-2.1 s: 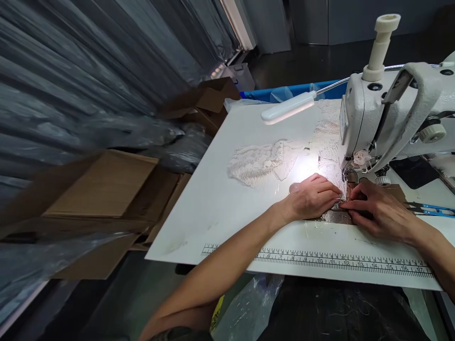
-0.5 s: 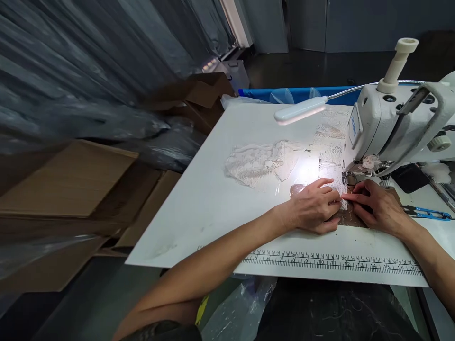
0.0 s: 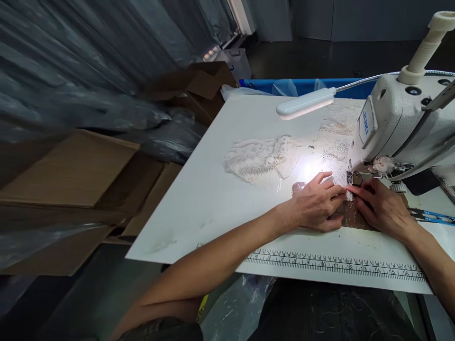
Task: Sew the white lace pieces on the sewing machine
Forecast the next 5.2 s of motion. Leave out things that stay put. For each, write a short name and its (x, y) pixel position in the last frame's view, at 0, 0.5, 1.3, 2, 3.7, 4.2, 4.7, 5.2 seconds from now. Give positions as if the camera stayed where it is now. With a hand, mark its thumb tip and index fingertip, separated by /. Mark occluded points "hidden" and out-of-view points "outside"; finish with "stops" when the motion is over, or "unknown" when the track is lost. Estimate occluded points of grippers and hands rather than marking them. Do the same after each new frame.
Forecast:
white lace piece: (336, 175) (334, 172) (333, 164) (331, 156) (338, 162) stops
white lace piece: (260, 158) (260, 158) (260, 158) (260, 158) (278, 155) (341, 254) (357, 280) (361, 213)
left hand: (343, 216)/(343, 200) (343, 211)/(345, 193) (346, 208)/(343, 183) (345, 186)/(346, 164) (253, 155)/(255, 155) (342, 261)/(341, 256) (336, 240)/(335, 224) (341, 210)/(340, 205)
right hand: (357, 198)/(346, 188) (358, 199)/(346, 190) (368, 189)/(360, 188) (365, 193)/(359, 188) unknown

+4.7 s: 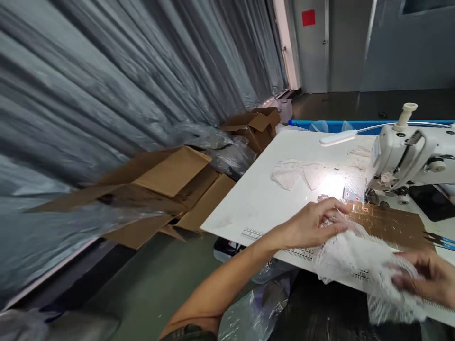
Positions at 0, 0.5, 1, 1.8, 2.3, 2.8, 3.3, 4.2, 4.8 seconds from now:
white lace piece: (364, 263) (375, 226) (351, 218) (349, 223) (348, 222) (348, 221) (348, 219) (346, 219) (350, 222)
left hand: (348, 228)/(349, 219) (356, 218)/(356, 216) (360, 229)/(353, 200) (344, 219)/(343, 200) (345, 217)/(342, 198) (347, 216)/(341, 196) (346, 218)/(341, 197) (338, 207)/(339, 195) (357, 216)/(357, 222)

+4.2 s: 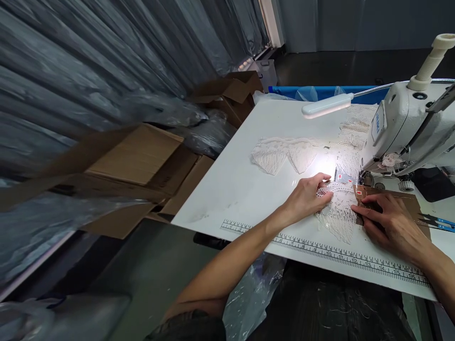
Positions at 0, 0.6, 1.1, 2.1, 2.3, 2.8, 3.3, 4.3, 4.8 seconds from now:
white lace piece: (338, 206) (342, 210) (343, 209) (346, 201) (346, 201) (347, 198) (349, 193) (349, 185) (347, 184)
left hand: (329, 193)/(330, 179) (350, 203)/(349, 207) (350, 203)/(351, 194) (352, 195)/(356, 185) (352, 195)/(355, 185) (353, 194)/(353, 191) (353, 196)/(353, 187) (351, 202)/(347, 201) (355, 199)/(352, 195)
right hand: (366, 217)/(351, 208) (365, 217)/(350, 207) (365, 216)/(350, 206) (365, 206)/(355, 197) (364, 206)/(355, 197) (365, 206)/(356, 197) (363, 202)/(356, 191) (374, 199)/(368, 186) (360, 199)/(361, 203)

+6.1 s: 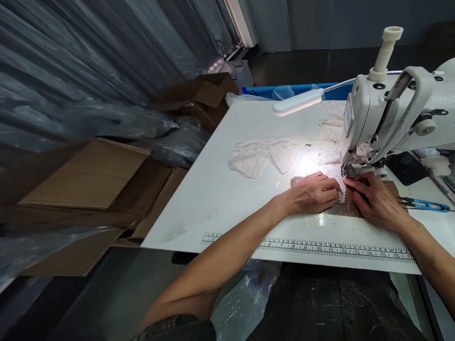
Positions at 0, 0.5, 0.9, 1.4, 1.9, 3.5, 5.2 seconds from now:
white lace piece: (332, 181) (332, 181) (330, 179) (329, 171) (327, 168) (326, 152) (327, 157)
left hand: (337, 194)/(333, 198) (337, 203)/(333, 202) (333, 207)/(334, 202) (335, 202)/(332, 194) (335, 198)/(337, 187) (336, 178)/(339, 165) (239, 151)/(241, 151)

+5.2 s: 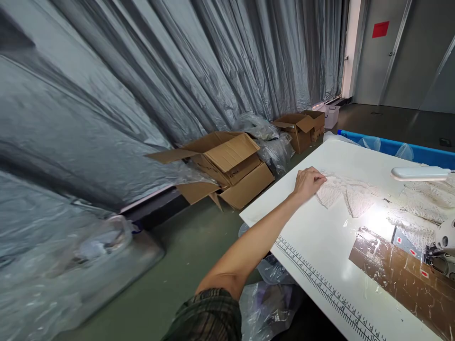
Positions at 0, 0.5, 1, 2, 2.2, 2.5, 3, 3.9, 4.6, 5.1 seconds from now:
white lace piece: (416, 228) (416, 228) (416, 228) (416, 228) (416, 228) (416, 228) (417, 219) (418, 224) stops
white lace piece: (344, 192) (346, 193) (341, 196) outside outside (432, 311) (421, 297) (404, 289) (398, 272) (398, 272)
left hand: (324, 179)/(325, 180) (326, 173)/(326, 177) (340, 204)/(352, 210) (396, 322)/(431, 324) (406, 336)/(433, 328) (405, 262)/(409, 251) (415, 223)/(414, 226) (422, 286)/(401, 248) (397, 263)/(388, 229) (394, 254)/(388, 231)

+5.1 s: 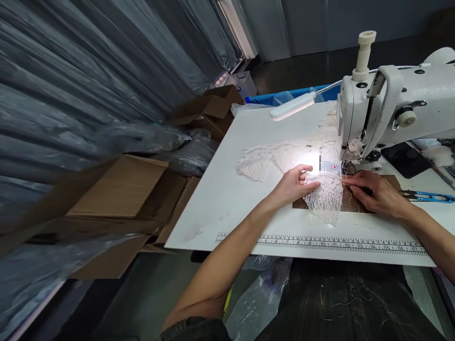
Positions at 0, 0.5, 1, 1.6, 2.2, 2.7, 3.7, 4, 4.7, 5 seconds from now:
white lace piece: (324, 195) (322, 195) (323, 195) (326, 197) (328, 199) (330, 188) (332, 187) (333, 187) (333, 178) (332, 177)
left hand: (319, 184)/(314, 170) (318, 184)/(314, 170) (318, 184)/(313, 170) (330, 190)/(330, 185) (337, 196)/(334, 179) (338, 186)/(338, 174) (338, 185)/(336, 186) (336, 188)/(336, 185) (338, 177)/(338, 170) (331, 171)/(332, 168)
right hand: (352, 186)/(340, 182) (348, 190)/(336, 185) (349, 200)/(334, 198) (349, 200)/(335, 199) (348, 200)/(335, 197) (350, 193)/(338, 190) (351, 192)/(338, 191) (350, 190)/(339, 187) (349, 185)/(340, 178) (352, 186)/(342, 178)

